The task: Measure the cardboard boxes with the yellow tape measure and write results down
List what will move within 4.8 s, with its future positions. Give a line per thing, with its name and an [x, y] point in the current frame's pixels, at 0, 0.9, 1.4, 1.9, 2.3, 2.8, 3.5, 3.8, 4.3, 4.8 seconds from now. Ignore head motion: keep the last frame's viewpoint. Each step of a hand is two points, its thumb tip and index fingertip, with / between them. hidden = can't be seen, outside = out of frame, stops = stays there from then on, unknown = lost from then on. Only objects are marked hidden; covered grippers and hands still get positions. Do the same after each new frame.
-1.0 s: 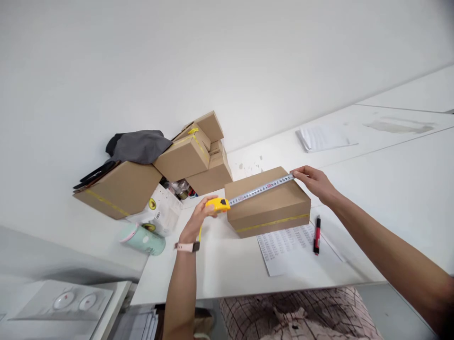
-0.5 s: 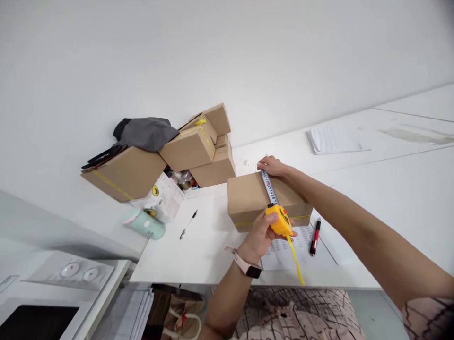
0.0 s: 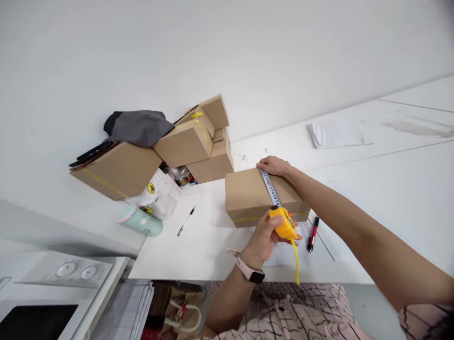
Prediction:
yellow tape measure: [283, 224] [224, 209] [280, 251] [280, 250] [278, 236] [279, 237] [286, 268] [291, 286] [243, 214] [250, 180]
cardboard box with yellow tape: [264, 196] [267, 189] [263, 190] [263, 192] [262, 193] [263, 194] [264, 187] stops
red and black pen: [313, 234] [313, 234] [313, 234] [313, 234] [313, 234] [313, 234] [313, 234] [313, 234] [313, 230] [329, 243]
left hand: [284, 218]/[287, 215] [231, 214]/[223, 197] [292, 266]/[281, 239] [293, 262]/[280, 238] [294, 254]/[276, 224] [293, 253]/[276, 224] unknown
right hand: [255, 164]/[259, 170] [286, 158]/[287, 163] [283, 164]/[264, 160] [277, 171]/[259, 166] [276, 174]/[258, 168] [271, 175]/[261, 166] [295, 206]/[284, 193] [315, 226]/[304, 226] [306, 226]/[318, 220] [329, 239]/[320, 232]

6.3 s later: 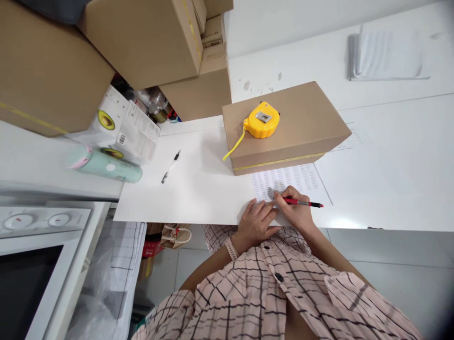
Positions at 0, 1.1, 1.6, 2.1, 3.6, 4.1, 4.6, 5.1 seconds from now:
yellow tape measure: [263, 120] [263, 120] [263, 120] [263, 120] [263, 120] [262, 120] [297, 180] [265, 175]
red and black pen: [301, 202] [302, 202] [303, 201] [303, 201] [330, 194] [323, 188] stops
left hand: [281, 228]/[278, 210] [282, 228]/[276, 210] [282, 228]/[276, 210] [282, 228]/[276, 210] [283, 226]/[277, 210] [275, 129]/[261, 104] [308, 184]/[296, 148] [276, 186]/[265, 152]
right hand: [274, 192]/[284, 203] [276, 193]/[286, 203] [277, 193]/[286, 203] [277, 192]/[287, 203] [320, 186]/[320, 181] [332, 183]/[323, 173] [347, 183]/[326, 176] [361, 154]/[347, 148]

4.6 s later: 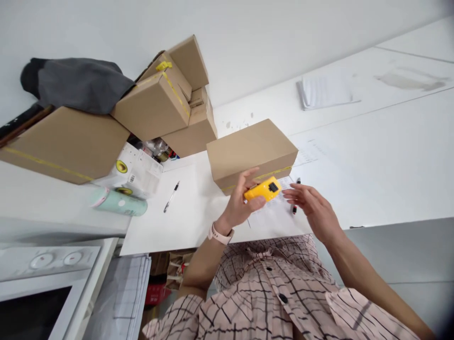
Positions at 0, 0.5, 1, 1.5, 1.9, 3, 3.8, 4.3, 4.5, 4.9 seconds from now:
yellow tape measure: [265, 191] [241, 191] [191, 166] [199, 161] [204, 173] [263, 168] [278, 193] [224, 212] [217, 202] [202, 175]
left hand: [265, 192]/[256, 167] [243, 196]/[236, 173] [185, 162]/[188, 160] [192, 159]/[198, 159] [202, 174]/[199, 160] [260, 152]/[264, 160] [283, 187]/[278, 186] [246, 216]/[223, 196] [224, 203]/[211, 193] [209, 176]/[198, 165]
right hand: [305, 188]/[293, 185] [294, 165]/[291, 162] [281, 130]/[285, 130] [276, 133]/[278, 137] [278, 128]/[282, 133] [246, 119]/[240, 125] [241, 125]/[239, 134] [300, 111]/[291, 109] [309, 142]/[298, 140] [279, 119]/[278, 121]

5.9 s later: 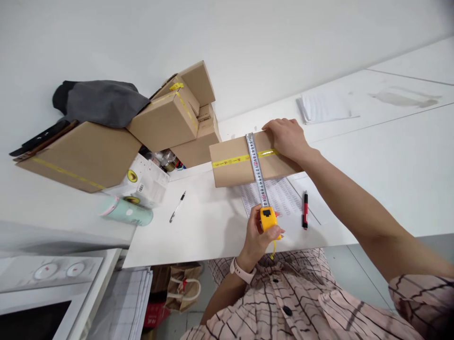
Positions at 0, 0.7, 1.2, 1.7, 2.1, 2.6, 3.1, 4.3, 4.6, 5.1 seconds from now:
yellow tape measure: [268, 221] [267, 219] [265, 239] [286, 263] [269, 243] [248, 169] [254, 167] stops
cardboard box with yellow tape: [255, 158] [254, 160] [256, 177] [258, 177] [258, 177] [258, 177] [261, 173] stops
red and black pen: [305, 210] [305, 210] [305, 210] [305, 210] [305, 210] [304, 208] [324, 236] [291, 220] [289, 221] [287, 221]
left hand: [281, 228]/[268, 209] [280, 228]/[265, 206] [281, 256]/[262, 224] [299, 285]/[289, 240] [282, 260]/[254, 222] [257, 178]/[249, 159] [265, 184]/[254, 160] [281, 256]/[271, 230] [282, 256]/[274, 231] [282, 256]/[275, 232]
right hand: [268, 132]/[260, 131] [262, 141]/[249, 136] [265, 173]/[262, 159] unknown

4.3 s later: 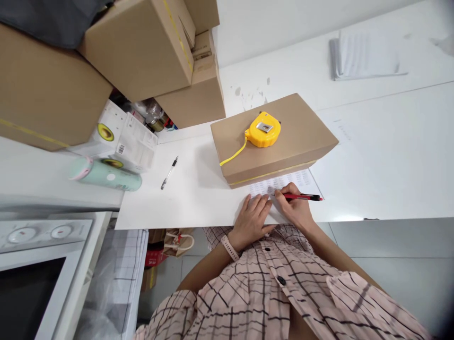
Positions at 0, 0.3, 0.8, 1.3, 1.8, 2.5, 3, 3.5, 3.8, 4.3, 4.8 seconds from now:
red and black pen: [299, 196] [296, 196] [294, 196] [296, 195] [296, 195] [296, 194] [296, 196] [298, 195] [308, 195] [318, 180] [305, 179]
left hand: [277, 227]/[270, 202] [278, 227]/[273, 204] [277, 227]/[274, 204] [277, 227]/[273, 205] [278, 227]/[273, 205] [278, 227]/[273, 204] [278, 227]/[273, 205] [278, 227]/[273, 205] [278, 228]/[273, 205] [278, 222]/[273, 204] [276, 139]/[258, 105]
right hand: [276, 190]/[282, 198] [273, 190]/[280, 198] [272, 190]/[279, 198] [274, 190]/[281, 198] [273, 190]/[281, 198] [275, 190]/[282, 198] [276, 190]/[282, 198] [276, 190]/[284, 198] [282, 187]/[288, 195] [324, 185]/[321, 166] [323, 180]/[321, 169]

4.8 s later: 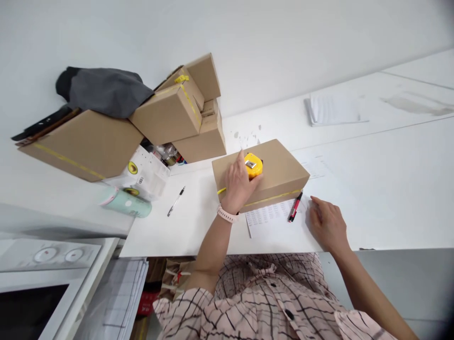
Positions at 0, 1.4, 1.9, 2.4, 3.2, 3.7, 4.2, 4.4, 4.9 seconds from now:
yellow tape measure: [253, 166] [200, 179] [204, 176] [275, 230] [285, 213] [228, 228] [216, 180] [242, 191] [267, 211]
cardboard box with yellow tape: [261, 175] [261, 175] [261, 175] [261, 175] [261, 175] [261, 175] [258, 161] [253, 154] [251, 154]
left hand: [262, 173]/[245, 150] [191, 174]/[192, 169] [195, 172]/[198, 168] [278, 237]/[272, 214] [291, 217]/[288, 207] [238, 236]/[222, 216] [223, 183]/[214, 172] [250, 196]/[241, 181] [274, 216]/[266, 200]
right hand: [313, 208]/[310, 198] [280, 148]/[280, 154] [280, 149]/[288, 156] unknown

